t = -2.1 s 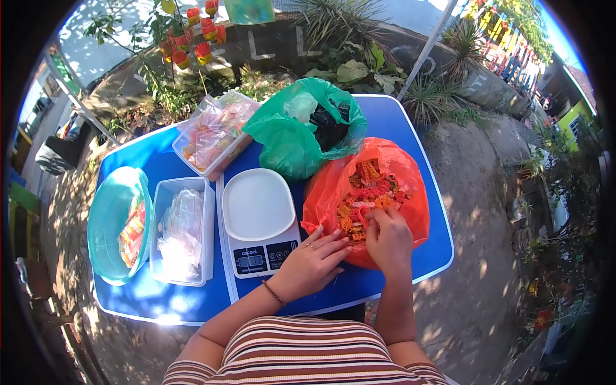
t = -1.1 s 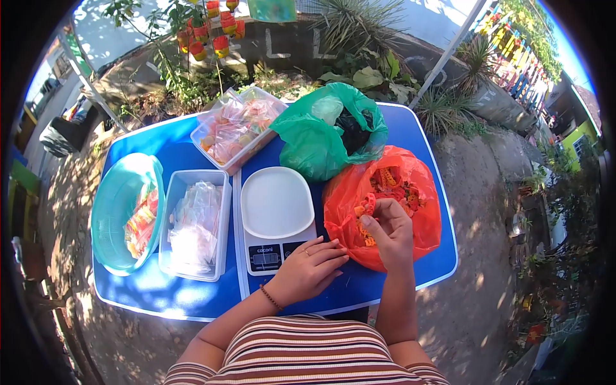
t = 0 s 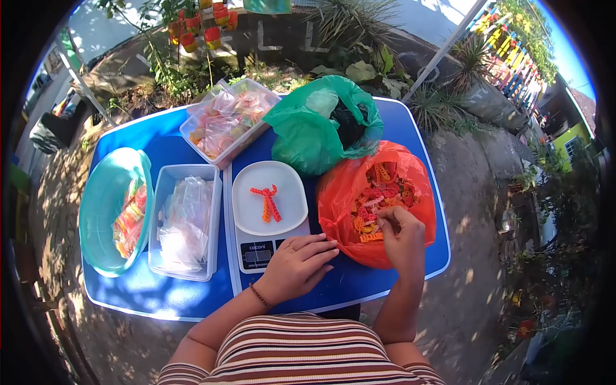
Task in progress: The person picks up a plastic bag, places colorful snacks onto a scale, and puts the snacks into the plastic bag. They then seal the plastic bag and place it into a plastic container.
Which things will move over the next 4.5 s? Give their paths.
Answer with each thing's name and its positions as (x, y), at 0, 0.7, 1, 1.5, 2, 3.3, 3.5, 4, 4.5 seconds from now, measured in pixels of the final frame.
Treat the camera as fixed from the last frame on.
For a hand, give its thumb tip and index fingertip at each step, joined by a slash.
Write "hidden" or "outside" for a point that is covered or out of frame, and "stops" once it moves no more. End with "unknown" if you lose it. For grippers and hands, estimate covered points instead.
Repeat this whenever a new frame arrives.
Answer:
wide orange lattice snack: hidden (354, 213) (287, 203) stops
left hand: (327, 269)/(336, 253) (322, 268)/(330, 251) (288, 268)/(292, 252) (271, 262)/(271, 248) (246, 253)/(246, 233) (239, 257)/(244, 241) (243, 257)/(249, 240) (248, 254)/(251, 238) (247, 254)/(250, 238)
right hand: (384, 222)/(381, 214) (361, 224)/(364, 215) (294, 216)/(293, 200) (303, 223)/(303, 208) (293, 246)/(291, 231) (290, 203)/(278, 190) (299, 208)/(291, 195) (285, 214)/(283, 203) (271, 217)/(264, 214)

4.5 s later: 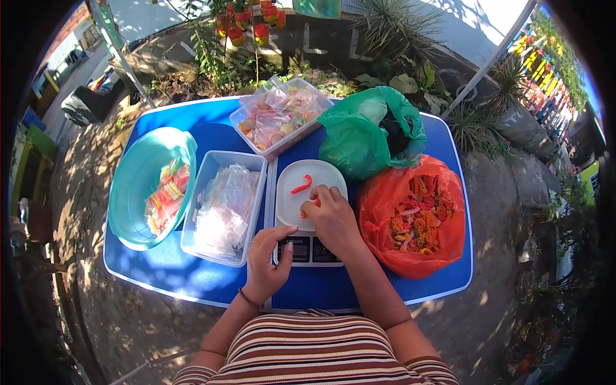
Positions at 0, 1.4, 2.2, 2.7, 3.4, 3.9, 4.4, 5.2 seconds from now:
thin orange ridged snack stick: hidden hidden hidden hidden (334, 216) (309, 203) stops
small clear zip bag: hidden hidden hidden hidden hidden hidden (231, 198) (221, 214)
left hand: (288, 245)/(293, 230) (363, 256)/(379, 239) (356, 256)/(368, 241) (354, 257)/(368, 241) (314, 239)/(319, 222) (249, 240)/(249, 225) (230, 246)/(227, 232) (215, 230)/(213, 218)
right hand: (314, 214)/(307, 209) (413, 223)/(408, 210) (423, 208)/(420, 196) (415, 209)/(412, 200) (344, 236)/(345, 230) (281, 229)/(277, 222) (244, 205)/(237, 191) (227, 239)/(222, 219)

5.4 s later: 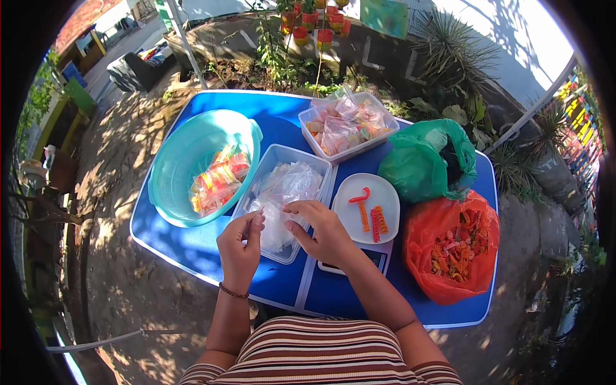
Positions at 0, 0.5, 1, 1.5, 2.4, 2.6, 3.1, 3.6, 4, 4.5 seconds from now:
red ridged snack stick: (375, 226) (375, 226) (375, 226) (375, 226) (375, 226) (375, 226) (375, 226) (375, 226) (375, 224) (368, 261)
small clear zip bag: (272, 219) (353, 270) (364, 281) (359, 274) (362, 274) (361, 278) (357, 283) (352, 275) (346, 273) (346, 270)
left hand: (259, 219)/(262, 214) (353, 256)/(357, 253) (373, 264)/(376, 257) (370, 271)/(370, 239) (359, 302)/(376, 262) (366, 296)/(376, 259) (362, 288)/(373, 273) (357, 278)/(358, 267) (355, 269)/(357, 261) (355, 276)/(350, 265)
right hand: (288, 227)/(286, 205) (367, 254)/(367, 252) (381, 265)/(381, 260) (374, 283)/(375, 279) (369, 283)/(369, 277) (373, 284)/(371, 280) (369, 284)/(368, 281) (366, 279)/(368, 273) (377, 237)/(383, 235) (388, 261)/(387, 255)

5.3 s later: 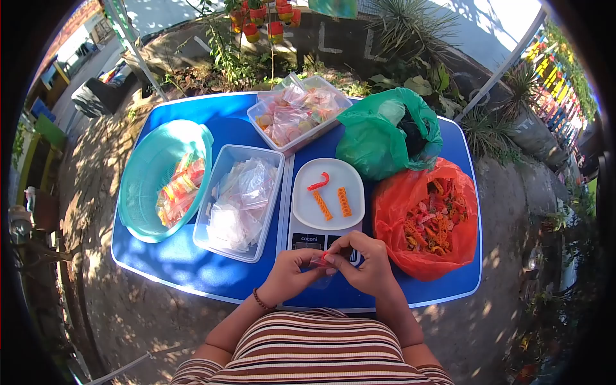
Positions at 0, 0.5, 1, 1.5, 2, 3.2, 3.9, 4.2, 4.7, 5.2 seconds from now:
red ridged snack stick: (321, 263) (322, 281) (316, 269) (307, 274) (312, 275) hidden hidden hidden hidden hidden
wide orange lattice snack: (345, 201) (345, 201) (344, 202) (329, 223) (328, 253) (314, 262) (305, 261) hidden hidden hidden
thin orange ridged snack stick: (322, 205) (322, 205) (322, 205) (322, 205) (322, 205) (322, 205) (316, 211) (324, 220) (324, 243) (318, 266)
small clear zip bag: (321, 271) (323, 277) (314, 266) (307, 267) (314, 270) (313, 257) (306, 255) (306, 256) (316, 259) (316, 264)
left hand: (330, 272)/(334, 259) (327, 264)/(332, 249) (316, 253)/(321, 240) (318, 259)/(317, 252) (331, 268)/(327, 258) (310, 245)/(322, 241) (310, 241)/(317, 239) (310, 248)/(312, 241) (324, 257)/(325, 249) (312, 245)/(322, 246)
right hand: (330, 258)/(333, 253) (325, 262)/(330, 256) (349, 216)/(352, 209) (345, 225)/(347, 216) (340, 249)/(342, 243) (327, 247)/(321, 243) (331, 216)/(333, 209) (341, 221)/(341, 215) (334, 242)/(337, 237) (324, 238)/(316, 238)

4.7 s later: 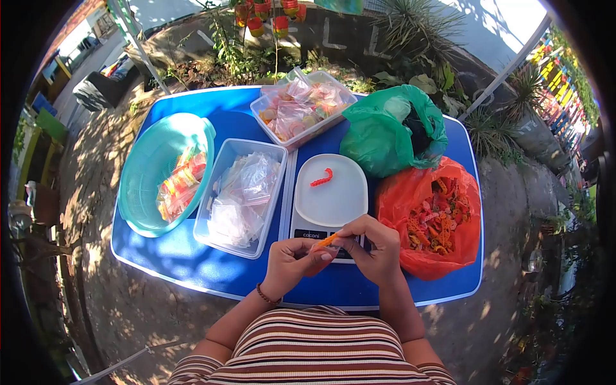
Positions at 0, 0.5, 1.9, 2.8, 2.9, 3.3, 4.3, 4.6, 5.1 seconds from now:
red hook-shaped snack: (322, 179) (322, 179) (329, 200) (328, 226) (329, 227) (329, 228) (327, 244) (326, 242) (334, 238)
thin orange ridged snack stick: (327, 241) (320, 263) hidden hidden hidden hidden hidden hidden hidden
small clear zip bag: (319, 256) (319, 261) (313, 243) (318, 248) (321, 248) (321, 255) (322, 261) (321, 263) (337, 264)
left hand: (326, 254)/(328, 246) (314, 242)/(324, 243) (314, 228)/(318, 222) (320, 242)/(320, 229) (322, 245)/(322, 231) (314, 240)/(325, 235) (316, 240)/(330, 234) (318, 239)/(331, 232) (327, 248)/(333, 231)
right hand: (337, 239)/(341, 235) (327, 235)/(319, 235) (338, 213)/(339, 206) (338, 222)/(343, 213) (339, 221)/(343, 213) (338, 224)/(342, 219) (332, 245)/(339, 240) (329, 257)/(331, 246) (338, 243)/(342, 233)

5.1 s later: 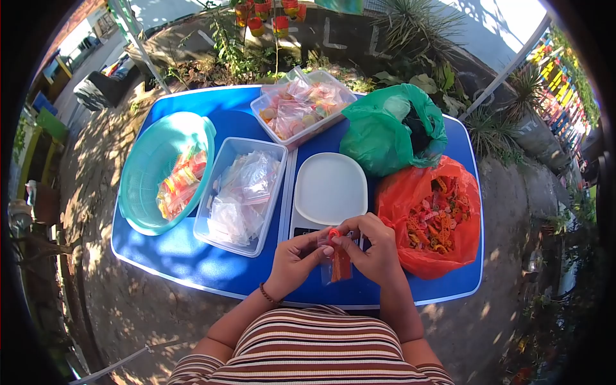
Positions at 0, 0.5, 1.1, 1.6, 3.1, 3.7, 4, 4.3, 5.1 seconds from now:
small clear zip bag: (336, 262) (326, 257) (325, 243) (324, 254) (326, 263) (327, 270) (315, 270) (323, 251) (327, 252)
left hand: (327, 246)/(333, 229) (322, 241)/(328, 228) (325, 246)/(324, 229) (324, 246)/(326, 228) (327, 248)/(329, 235) (324, 258)/(329, 250) (322, 252)/(323, 246) (329, 254)/(330, 239) (320, 242)/(324, 238)
right hand: (337, 241)/(342, 231) (334, 246)/(340, 235) (332, 246)/(336, 238) (337, 246)/(338, 241) (338, 246)/(339, 239) (338, 258)/(338, 250) (330, 272)/(332, 260) (336, 252)/(338, 247) (340, 247)/(344, 244)

